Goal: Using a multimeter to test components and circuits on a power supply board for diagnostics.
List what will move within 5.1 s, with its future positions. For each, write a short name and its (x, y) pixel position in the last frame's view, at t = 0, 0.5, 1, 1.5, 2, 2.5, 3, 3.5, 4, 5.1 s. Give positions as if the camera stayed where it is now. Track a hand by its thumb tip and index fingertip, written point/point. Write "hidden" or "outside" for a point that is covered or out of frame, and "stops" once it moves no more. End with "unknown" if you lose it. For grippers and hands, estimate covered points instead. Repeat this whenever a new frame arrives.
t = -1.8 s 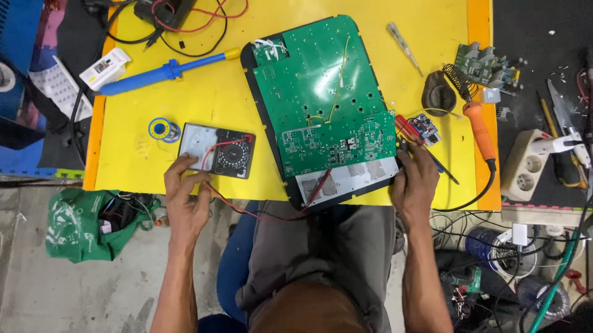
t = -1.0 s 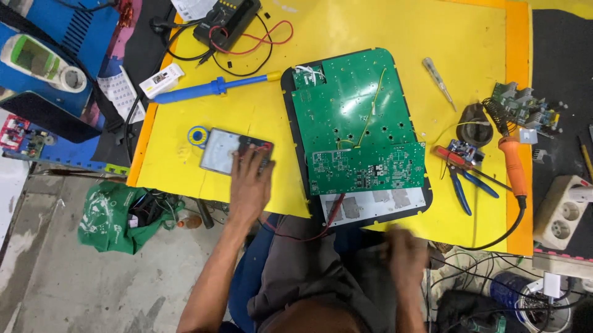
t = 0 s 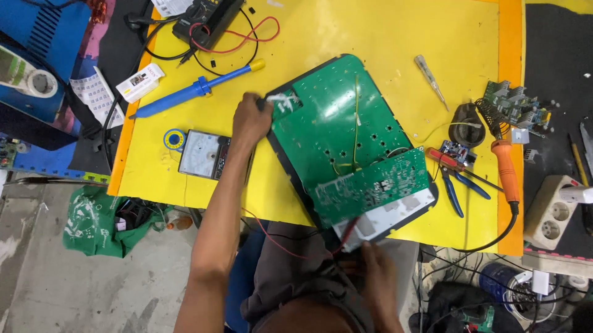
black analog multimeter: (213, 156) (209, 171) (201, 170) (203, 170) (208, 173) stops
large green circuit board on black panel: (341, 137) (338, 153) (342, 152) (342, 155) (346, 156) (347, 154) (345, 154) (345, 154) (346, 154) (349, 158)
power supply board with metal heatsink: (372, 194) (401, 204) (407, 205) (421, 195) (426, 194) (425, 193) (425, 191) (425, 190) stops
left hand: (271, 102)/(259, 98) (262, 144)/(256, 150) (258, 155)/(249, 162) (262, 169)/(247, 178) (262, 178)/(254, 169) (266, 167)/(269, 159) (265, 164)/(269, 161) (266, 165)/(269, 161) (266, 165)/(268, 160) (280, 132)/(255, 155)
right hand: (365, 244)/(353, 254) (400, 249)/(408, 247) (402, 251)/(414, 246) (423, 238)/(430, 247) (427, 235)/(437, 246) (426, 236)/(436, 243) (426, 233)/(437, 245) (427, 235)/(435, 244) (428, 235)/(435, 244) (437, 218)/(430, 241)

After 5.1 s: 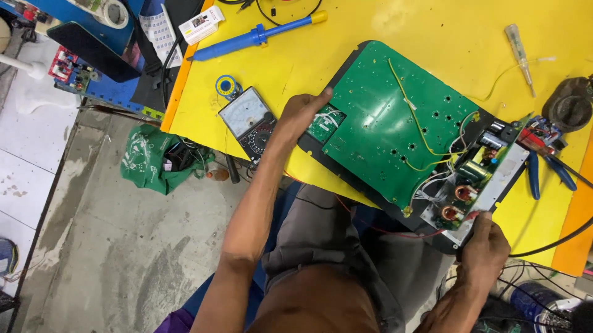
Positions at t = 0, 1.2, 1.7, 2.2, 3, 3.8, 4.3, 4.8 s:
left hand: (333, 89)/(302, 109) (299, 93)/(316, 98) (299, 93)/(319, 100) (301, 89)/(319, 98) (329, 126)/(326, 122) (328, 131)/(330, 115) (335, 128)/(334, 126) (333, 130)/(334, 130)

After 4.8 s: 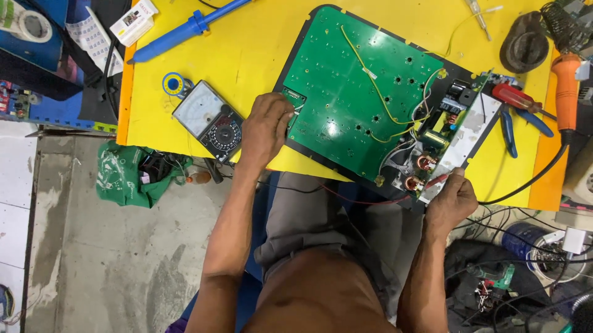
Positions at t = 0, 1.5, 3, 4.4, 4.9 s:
power supply board with metal heatsink: (451, 138) (445, 144) (456, 157) (435, 145) (434, 146)
left hand: (291, 111)/(293, 111) (290, 116)/(293, 115) (284, 117)/(297, 108) (371, 238)/(369, 227) (377, 255)/(357, 258)
right hand: (461, 174)/(446, 193) (447, 177)/(450, 191) (431, 219)/(436, 211) (424, 174)/(457, 170) (436, 185)/(476, 175)

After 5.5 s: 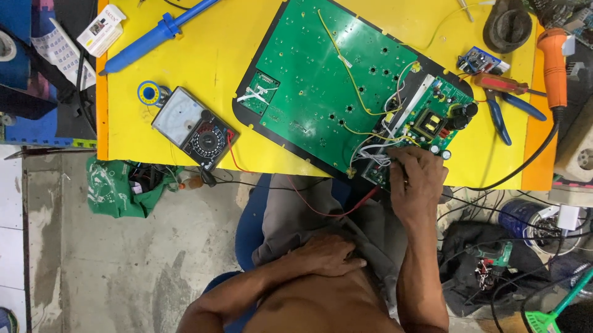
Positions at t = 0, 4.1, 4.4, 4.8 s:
large green circuit board on black panel: (336, 84) (344, 82) (335, 75) (319, 47)
power supply board with metal heatsink: (422, 136) (426, 135) (405, 141) (362, 136)
right hand: (395, 162)/(389, 153) (422, 191)/(423, 190) (393, 195)/(390, 197) (331, 180)/(328, 177)

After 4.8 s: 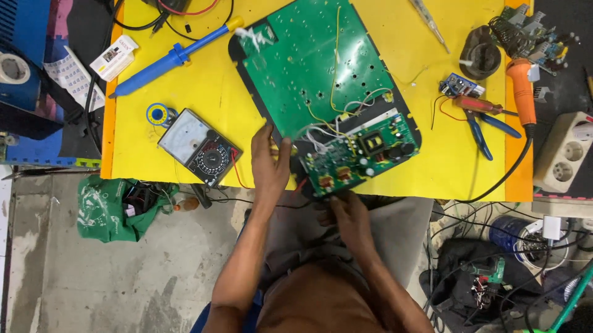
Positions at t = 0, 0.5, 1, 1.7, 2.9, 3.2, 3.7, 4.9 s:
large green circuit board on black panel: (317, 76) (325, 64) stops
power supply board with metal heatsink: (359, 154) (337, 148) stops
red multimeter probe: (301, 186) (301, 186) (275, 168) (335, 217) (355, 224) (355, 224) (356, 224) (339, 171)
black multimeter probe: hidden hidden hidden hidden (295, 262) (306, 239) (304, 244) (296, 164)
left hand: (288, 140)/(269, 126) (277, 136)/(265, 122) (275, 173)/(272, 169) (328, 222)/(327, 210) (303, 266)/(316, 255) (304, 243)/(310, 240) (301, 239)/(307, 244) (310, 159)/(305, 149)
right hand: (331, 196)/(328, 194) (332, 189)/(329, 193) (406, 151)/(403, 146) (338, 207)/(334, 194) (347, 212)/(342, 205) (346, 220)/(335, 211) (351, 229)/(343, 225) (333, 170)/(338, 158)

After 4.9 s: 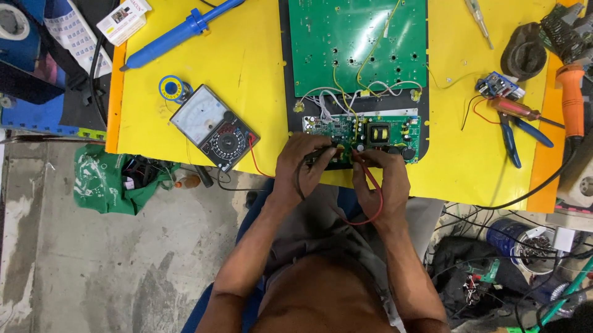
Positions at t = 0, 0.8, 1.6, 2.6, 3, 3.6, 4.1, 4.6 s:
red multimeter probe: (361, 164) (355, 155) (356, 157) (356, 159) (357, 159) (367, 150) (361, 144) (363, 144)
black multimeter probe: (318, 154) (315, 145) (314, 146) (311, 147) (313, 148) (304, 144) (307, 142) (314, 141)
left hand: (334, 149)/(329, 138) (320, 140)/(319, 127) (314, 141)/(321, 136) (317, 147)/(311, 128) (327, 149)/(313, 128) (325, 145)/(320, 132) (327, 139)/(320, 126) (327, 137)/(324, 122)
right hand: (357, 163)/(364, 150) (349, 151)/(350, 147) (348, 151)/(349, 147) (348, 152)/(348, 150) (347, 153)/(349, 150) (352, 145)/(353, 140) (349, 135)/(352, 131) (349, 134)/(353, 132)

